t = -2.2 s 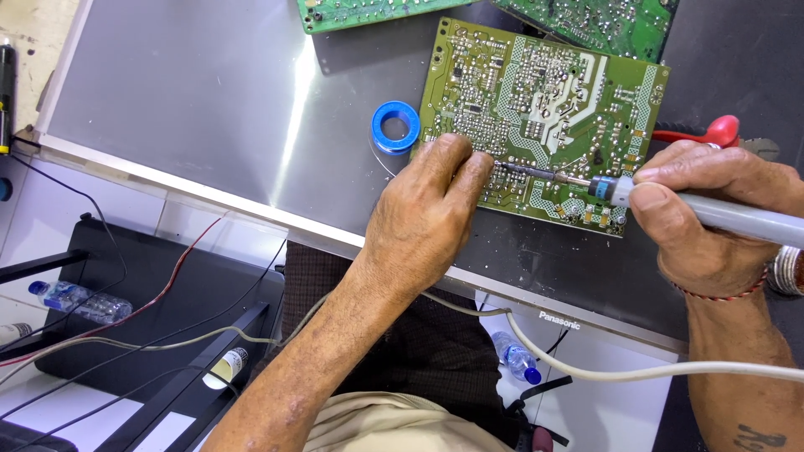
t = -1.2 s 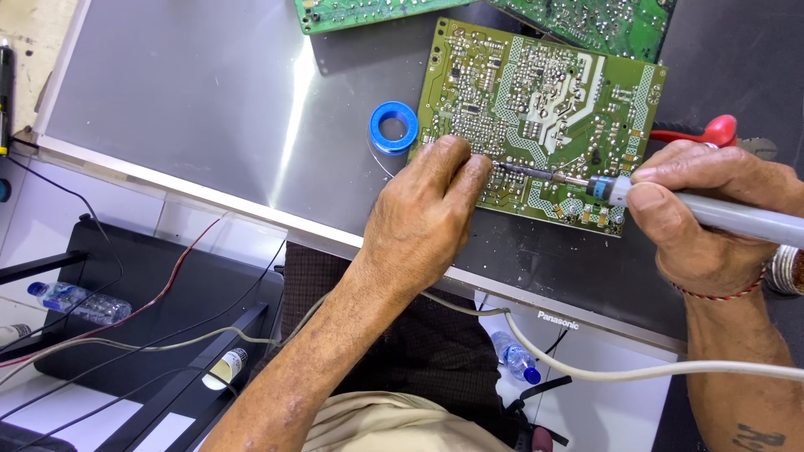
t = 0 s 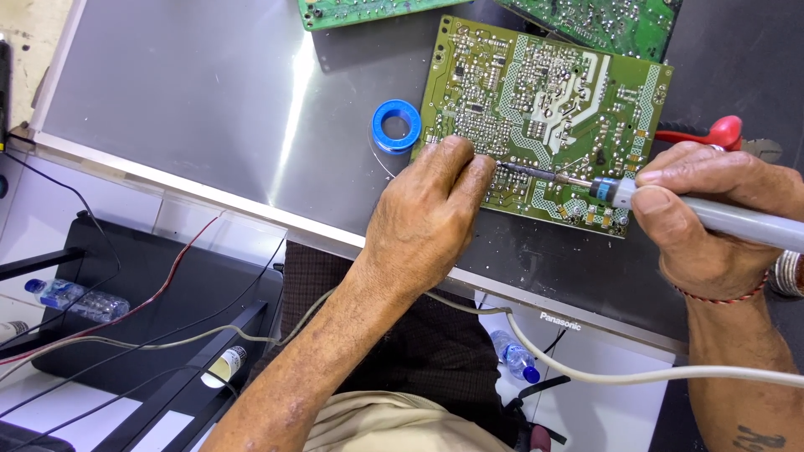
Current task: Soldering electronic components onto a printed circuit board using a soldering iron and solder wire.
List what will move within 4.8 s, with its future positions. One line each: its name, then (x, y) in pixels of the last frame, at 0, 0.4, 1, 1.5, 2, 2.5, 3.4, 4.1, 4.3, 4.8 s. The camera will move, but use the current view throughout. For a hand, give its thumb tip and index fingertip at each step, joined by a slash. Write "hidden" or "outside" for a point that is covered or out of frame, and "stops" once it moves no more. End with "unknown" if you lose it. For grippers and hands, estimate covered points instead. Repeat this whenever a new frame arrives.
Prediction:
left hand: (448, 178)/(476, 175) (451, 174)/(480, 164) (451, 173)/(481, 162) (458, 171)/(481, 162) (460, 169)/(479, 167) stops

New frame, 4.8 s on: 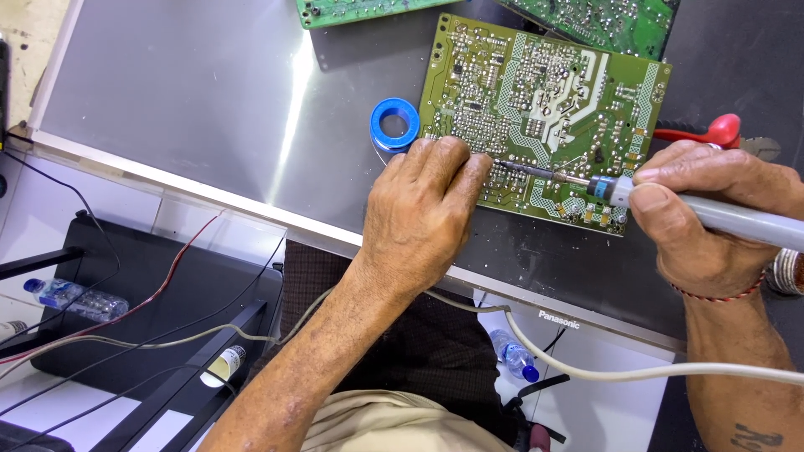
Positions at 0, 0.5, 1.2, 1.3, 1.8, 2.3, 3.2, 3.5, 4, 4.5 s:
left hand: (464, 167)/(480, 160) (463, 163)/(478, 159) (485, 165)/(482, 171) (484, 166)/(483, 169) (480, 162)/(487, 167) (480, 164)/(489, 166) (471, 175)/(475, 168) (485, 166)/(480, 167) stops
right hand: (641, 180)/(651, 177) (648, 185)/(664, 177) (659, 177)/(671, 177) (656, 175)/(669, 178) (648, 178)/(668, 183) (650, 177)/(660, 179) (655, 175)/(673, 174) (656, 172)/(673, 179) (657, 177)/(668, 177) (654, 180)/(667, 178)

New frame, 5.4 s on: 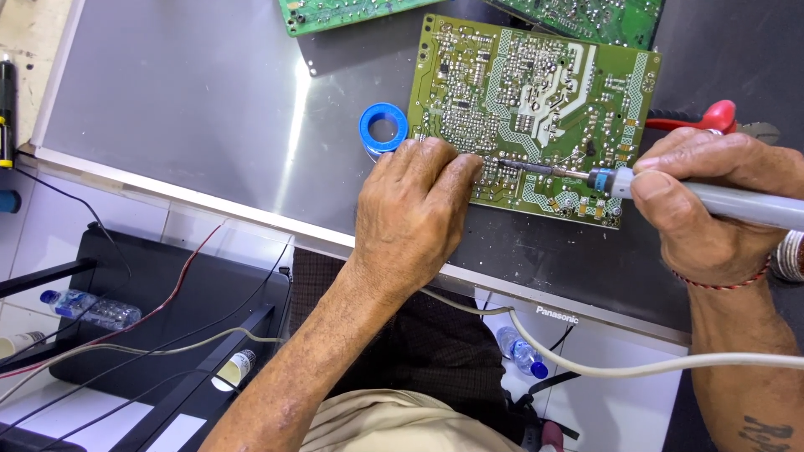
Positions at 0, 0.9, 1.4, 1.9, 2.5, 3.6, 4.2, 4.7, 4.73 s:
right hand: (644, 168)/(659, 167) (642, 167)/(659, 170) (637, 172)/(651, 175) (647, 172)/(665, 174) (642, 171)/(657, 175) (645, 171)/(662, 169) (648, 157)/(669, 164) (655, 156)/(674, 163) (656, 155)/(675, 164)

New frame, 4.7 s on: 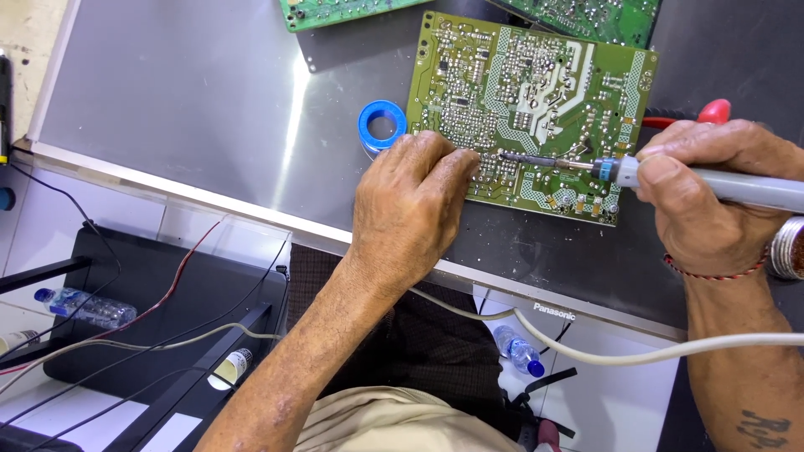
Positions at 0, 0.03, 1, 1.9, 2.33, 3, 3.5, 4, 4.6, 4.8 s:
left hand: (477, 163)/(467, 159) (477, 163)/(467, 159) (474, 161)/(467, 160) (473, 161)/(469, 157) (473, 162)/(467, 158) (483, 164)/(468, 168) (487, 167)/(475, 163) (486, 174)/(479, 167) stops

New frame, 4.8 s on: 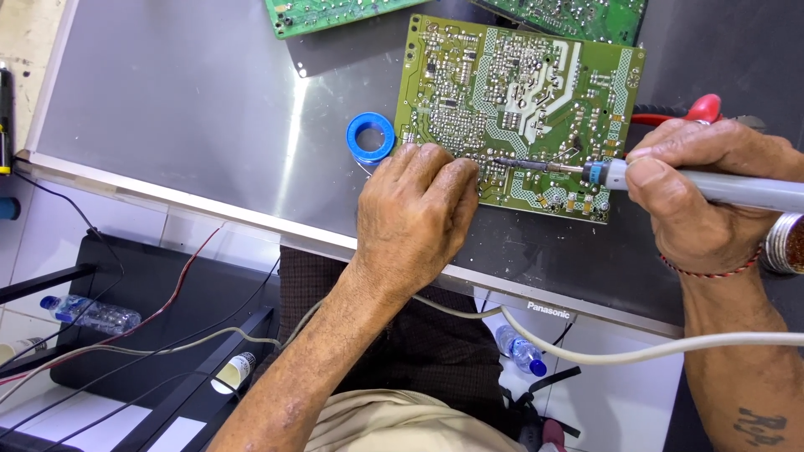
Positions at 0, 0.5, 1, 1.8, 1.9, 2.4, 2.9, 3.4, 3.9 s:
grey soldering iron: (651, 178) (652, 178) (652, 177) (652, 159) (651, 158) (650, 158) (645, 169) (642, 194) (640, 192)
right hand: (638, 151)/(650, 157) (640, 155)/(658, 160) (643, 152)/(659, 159) (655, 132)/(658, 147) (652, 132)/(658, 145) (657, 129)/(663, 147) (650, 144)/(667, 157) (618, 194)/(635, 180) (614, 184)/(627, 179)

